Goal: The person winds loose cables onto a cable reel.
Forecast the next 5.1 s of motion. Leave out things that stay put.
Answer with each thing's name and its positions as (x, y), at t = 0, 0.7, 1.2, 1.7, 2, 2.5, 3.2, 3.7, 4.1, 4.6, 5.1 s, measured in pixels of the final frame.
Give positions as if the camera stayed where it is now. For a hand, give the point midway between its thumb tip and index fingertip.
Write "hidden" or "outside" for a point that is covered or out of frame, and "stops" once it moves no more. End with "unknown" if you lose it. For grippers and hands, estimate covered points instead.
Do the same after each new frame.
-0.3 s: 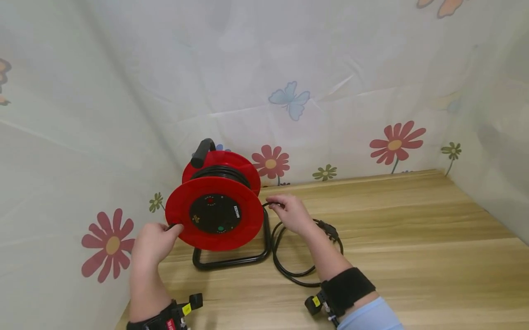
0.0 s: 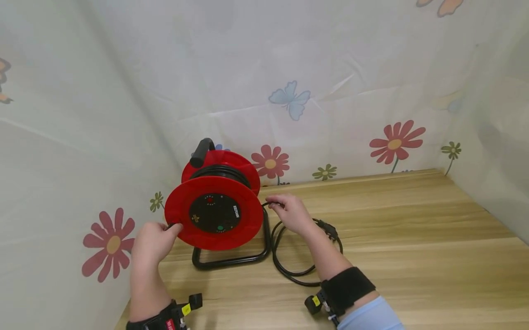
black power cable with plug: (287, 228) (294, 223) (310, 224) (320, 218) (327, 218) (340, 215) (353, 205) (361, 202) stops
left hand: (184, 231) (185, 231) (186, 230) (186, 230) (186, 230) (186, 229) (186, 228) (185, 227) (186, 227) (184, 227) (182, 219)
right hand: (272, 202) (290, 200) (309, 193) (324, 185) (335, 184) (352, 181) (375, 187) (379, 180) (382, 175) (381, 173) (373, 175)

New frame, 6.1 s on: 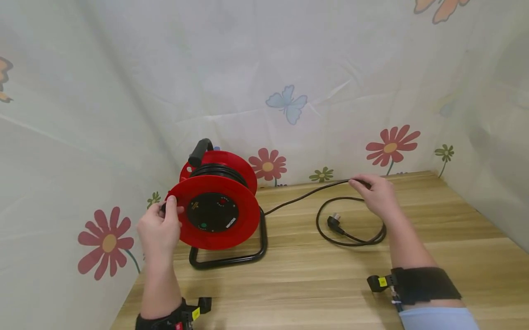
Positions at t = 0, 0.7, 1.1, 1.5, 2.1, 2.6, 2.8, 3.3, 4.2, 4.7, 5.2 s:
black power cable with plug: (345, 198) (337, 198) (333, 198) (323, 199) (317, 199) (318, 201) (316, 201) (315, 203) (312, 201) (311, 201) (306, 198)
left hand: (181, 198) (193, 187) (203, 185) (221, 185) (240, 190) (251, 198) (254, 203) (259, 219) (259, 230) stops
right hand: (351, 180) (339, 183) (333, 186) (322, 188) (310, 192) (303, 194) (298, 195) (286, 199) (276, 207) (276, 209) (311, 198)

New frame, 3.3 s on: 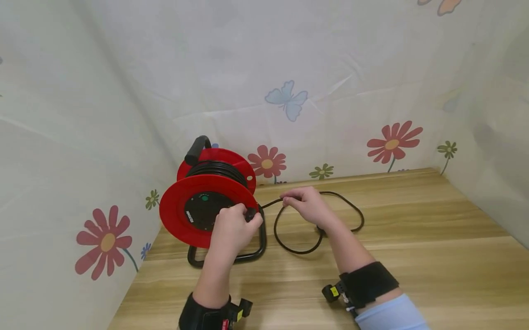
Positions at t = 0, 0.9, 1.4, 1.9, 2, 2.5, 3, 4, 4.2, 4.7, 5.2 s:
black power cable with plug: (314, 202) (311, 199) (311, 199) (305, 196) (311, 195) (325, 207) (349, 184) (357, 177) (357, 177) (353, 180) (347, 183)
left hand: (257, 218) (257, 229) (256, 229) (255, 229) (255, 230) (255, 230) (258, 236) (256, 234) (255, 234) (254, 239) (247, 246)
right hand: (285, 197) (274, 205) (275, 207) (311, 197) (318, 193) (340, 186) (360, 181) (366, 178) (365, 178) (360, 182) (351, 185)

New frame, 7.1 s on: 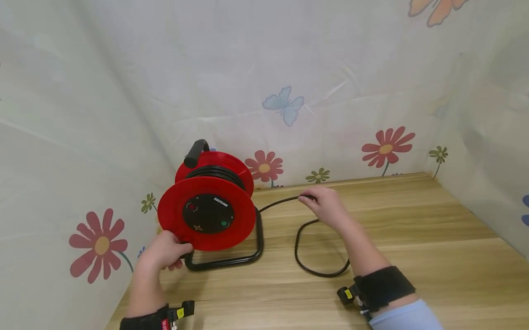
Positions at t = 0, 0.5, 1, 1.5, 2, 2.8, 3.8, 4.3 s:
black power cable with plug: (314, 221) (307, 224) (295, 230) (284, 235) (284, 236) (293, 226) (346, 187) (352, 186)
left hand: (198, 244) (185, 240) (176, 223) (176, 213) stops
right hand: (302, 197) (291, 202) (278, 208) (267, 214) (267, 214) (281, 211) (353, 193) (360, 187)

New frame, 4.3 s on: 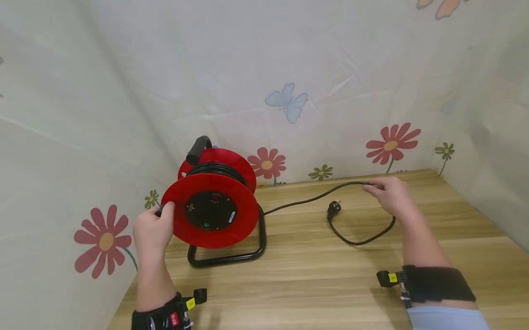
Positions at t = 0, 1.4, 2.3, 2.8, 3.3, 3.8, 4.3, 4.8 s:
black power cable with plug: (355, 183) (348, 187) (334, 189) (323, 193) (311, 200) (304, 225) (303, 259) (301, 262)
left hand: (177, 210) (181, 196) (204, 185) (225, 186) (246, 196) (259, 219) (258, 231) (254, 233)
right hand: (363, 185) (357, 184) (337, 188) (323, 193) (307, 198) (292, 204) (279, 209) (274, 214)

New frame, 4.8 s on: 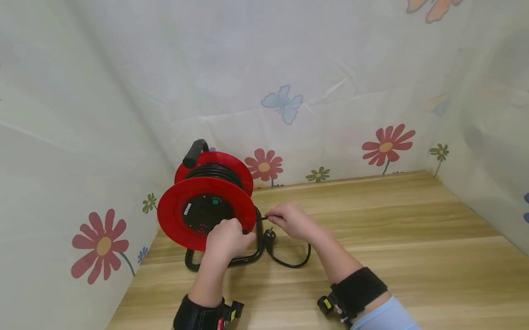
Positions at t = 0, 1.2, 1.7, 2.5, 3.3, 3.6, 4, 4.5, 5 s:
black power cable with plug: (299, 265) (310, 198) (317, 196) (331, 195) (336, 198) (338, 197) (336, 199) (328, 202) (318, 209)
left hand: (251, 236) (250, 238) (250, 239) (253, 248) (249, 243) (248, 244) (247, 244) (238, 250) (221, 255)
right hand: (272, 217) (305, 203) (323, 200) (359, 194) (380, 191) (385, 189) (388, 186) (375, 192) (360, 201)

